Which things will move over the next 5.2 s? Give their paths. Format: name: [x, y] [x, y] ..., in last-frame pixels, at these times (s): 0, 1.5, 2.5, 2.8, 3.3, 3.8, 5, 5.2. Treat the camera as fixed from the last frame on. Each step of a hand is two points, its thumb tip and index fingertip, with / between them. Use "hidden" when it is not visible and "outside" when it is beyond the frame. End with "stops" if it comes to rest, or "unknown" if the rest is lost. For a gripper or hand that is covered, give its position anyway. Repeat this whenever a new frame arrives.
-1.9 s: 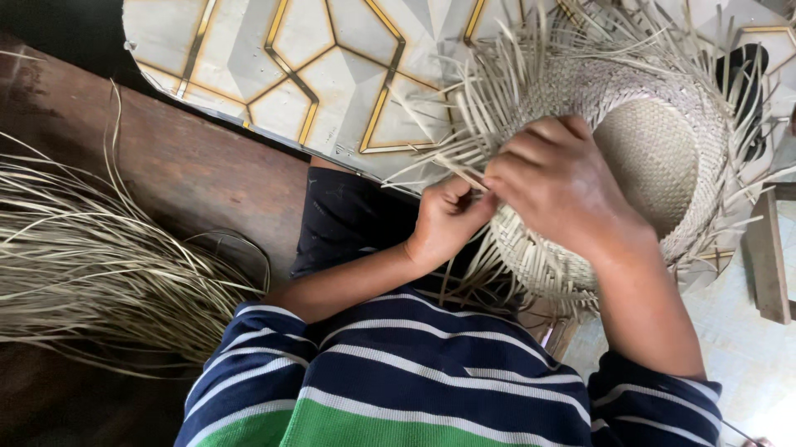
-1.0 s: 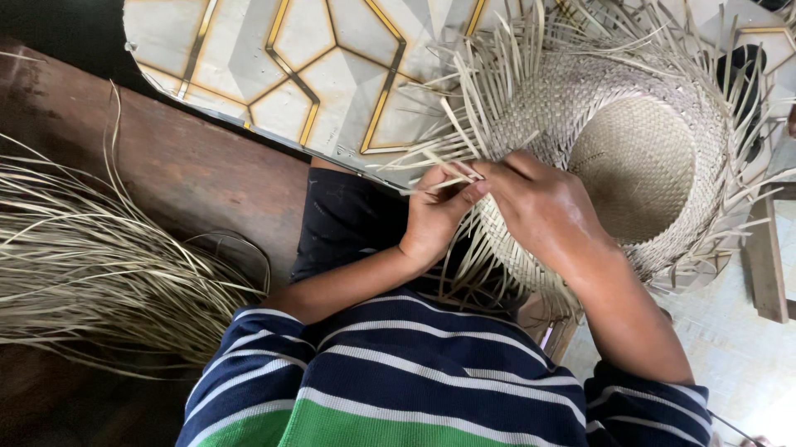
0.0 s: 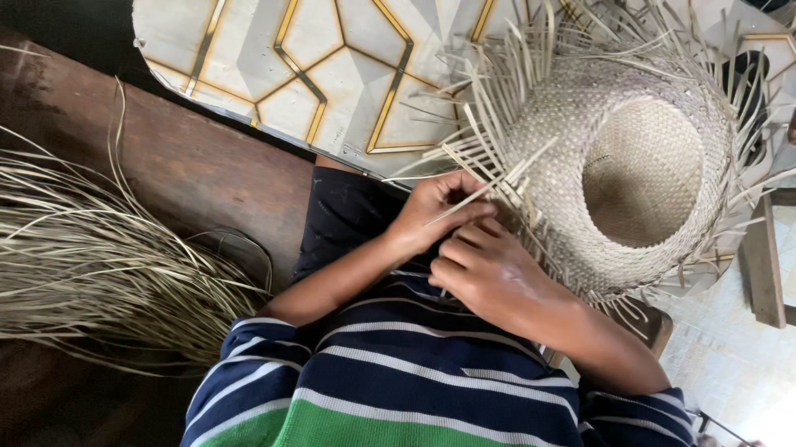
left hand: [494, 208]/[486, 195] [488, 196]/[492, 191] [488, 204]/[488, 208] [496, 208]/[497, 204] [494, 207]/[470, 223] [498, 208]/[496, 218] [488, 196]/[478, 214] [490, 193]/[495, 203]
right hand: [426, 267]/[449, 271] [478, 192]/[510, 216] [484, 204]/[471, 198] [482, 176]/[481, 182] [479, 179]/[479, 188] [500, 203]/[493, 199] [492, 193]/[500, 198] [499, 206]/[505, 211]

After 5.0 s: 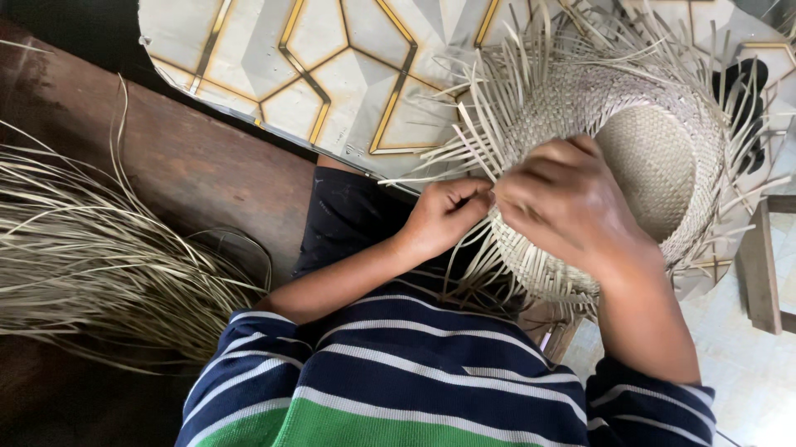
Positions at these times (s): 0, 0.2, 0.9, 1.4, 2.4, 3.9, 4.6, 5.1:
left hand: [489, 198]/[479, 216] [491, 196]/[496, 206] [492, 196]/[496, 196] [493, 203]/[494, 198] [495, 185]/[482, 197] [493, 175]/[483, 184] [494, 169]/[489, 159] [496, 179]/[486, 184]
right hand: [494, 196]/[502, 200] [500, 208]/[507, 213] [500, 217]/[510, 204] [504, 180]/[490, 183] [513, 209]/[502, 183] [506, 198]/[504, 188] [500, 189]/[503, 173] [506, 170]/[495, 168]

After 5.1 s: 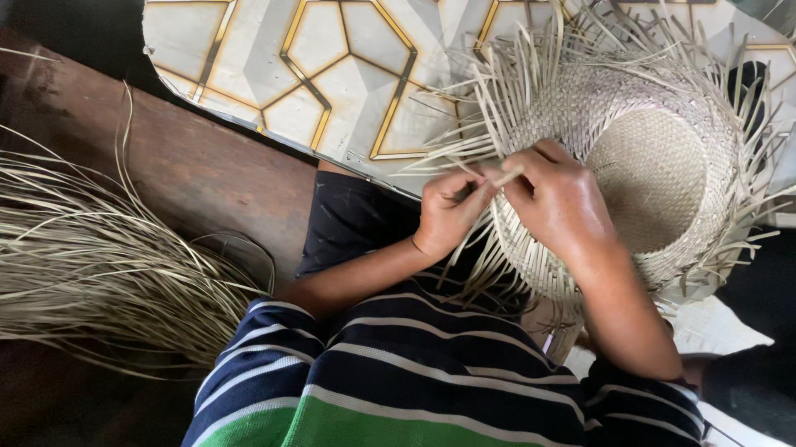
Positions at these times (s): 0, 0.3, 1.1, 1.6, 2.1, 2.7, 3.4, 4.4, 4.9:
left hand: [499, 184]/[490, 189] [497, 183]/[492, 197] [499, 192]/[504, 189] [497, 189]/[503, 187] [493, 206]/[485, 218] [500, 196]/[479, 217] [494, 198]/[482, 214] [505, 205]/[473, 221] [498, 198]/[497, 198]
right hand: [510, 174]/[498, 173] [457, 231]/[464, 244] [502, 176]/[501, 169] [507, 195]/[520, 219] [514, 196]/[506, 198] [510, 179]/[512, 173] [494, 184]/[490, 181] [526, 207]/[506, 195] [518, 209]/[500, 205]

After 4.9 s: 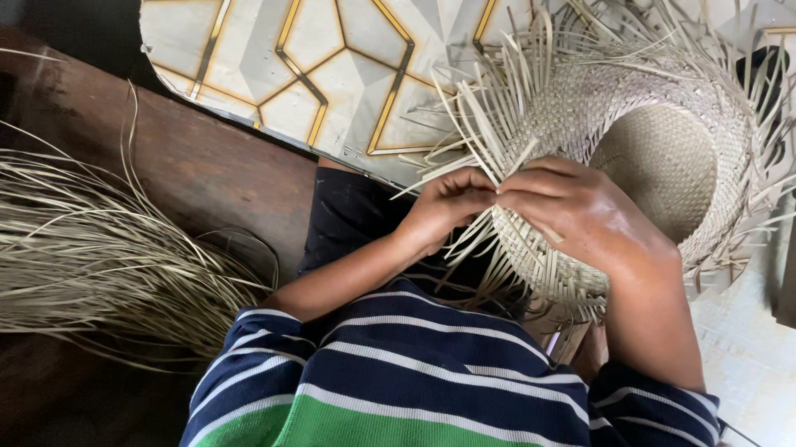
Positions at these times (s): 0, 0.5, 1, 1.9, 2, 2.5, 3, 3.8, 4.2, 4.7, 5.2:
left hand: [496, 196]/[495, 196] [497, 194]/[481, 206] [497, 182]/[499, 186] [494, 186]/[492, 184] [499, 177]/[497, 182] [500, 184]/[499, 178] [495, 182]/[491, 196] [483, 199]/[491, 190] [482, 195]/[486, 189] [482, 185]/[496, 182] [497, 195]/[494, 217]
right hand: [515, 208]/[495, 204] [501, 175]/[501, 167] [514, 204]/[508, 208] [498, 172]/[500, 174] [513, 187]/[510, 193] [501, 185]/[496, 172] [460, 229]/[460, 236] [501, 178]/[490, 178] [474, 164]/[503, 215] [499, 180]/[496, 185] [521, 167]/[512, 164]

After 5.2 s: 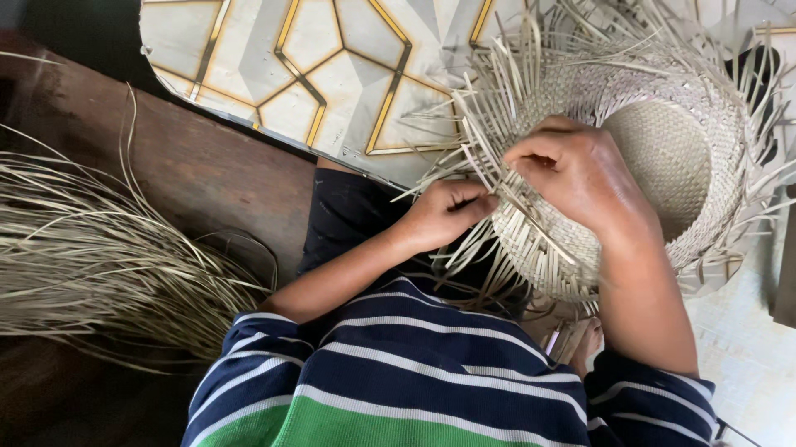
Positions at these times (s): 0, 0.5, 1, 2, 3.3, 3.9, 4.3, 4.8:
left hand: [494, 193]/[491, 215] [491, 193]/[478, 213] [492, 193]/[477, 212] [491, 177]/[477, 198] [484, 180]/[477, 184] [483, 177]/[482, 176] [481, 175]/[480, 187] [483, 188]/[481, 193]
right hand: [517, 165]/[509, 162] [497, 199]/[492, 177] [507, 204]/[498, 195] [512, 196]/[510, 204] [499, 178]/[489, 179] [486, 198]/[480, 208] [455, 241]/[441, 235] [545, 131]/[496, 166]

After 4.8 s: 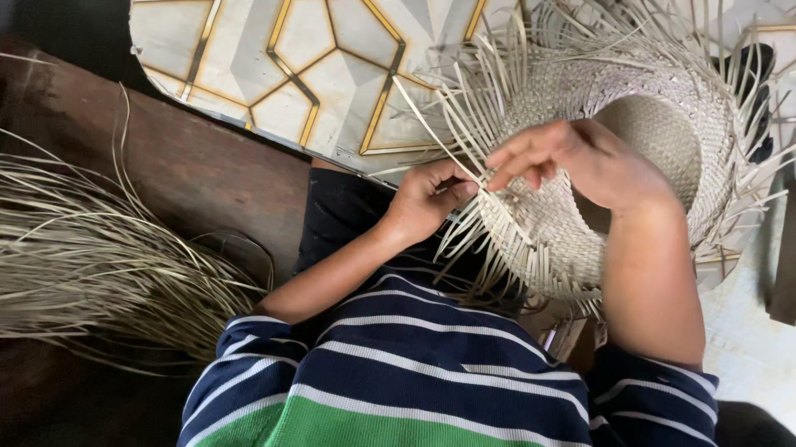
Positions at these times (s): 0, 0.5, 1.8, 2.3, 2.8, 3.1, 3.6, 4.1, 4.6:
left hand: [478, 187]/[475, 192] [478, 187]/[473, 194] [484, 191]/[485, 201] [485, 194]/[471, 212] [476, 198]/[467, 211] [483, 191]/[488, 200] [485, 185]/[481, 200] [485, 198]/[491, 193] [487, 187]/[473, 205]
right hand: [536, 130]/[489, 164] [509, 189]/[511, 190] [510, 160]/[503, 157] [462, 216]/[485, 170] [477, 177]/[500, 199] [489, 172]/[499, 194] [500, 197]/[494, 192] [487, 178]/[494, 176] [509, 201]/[504, 198]

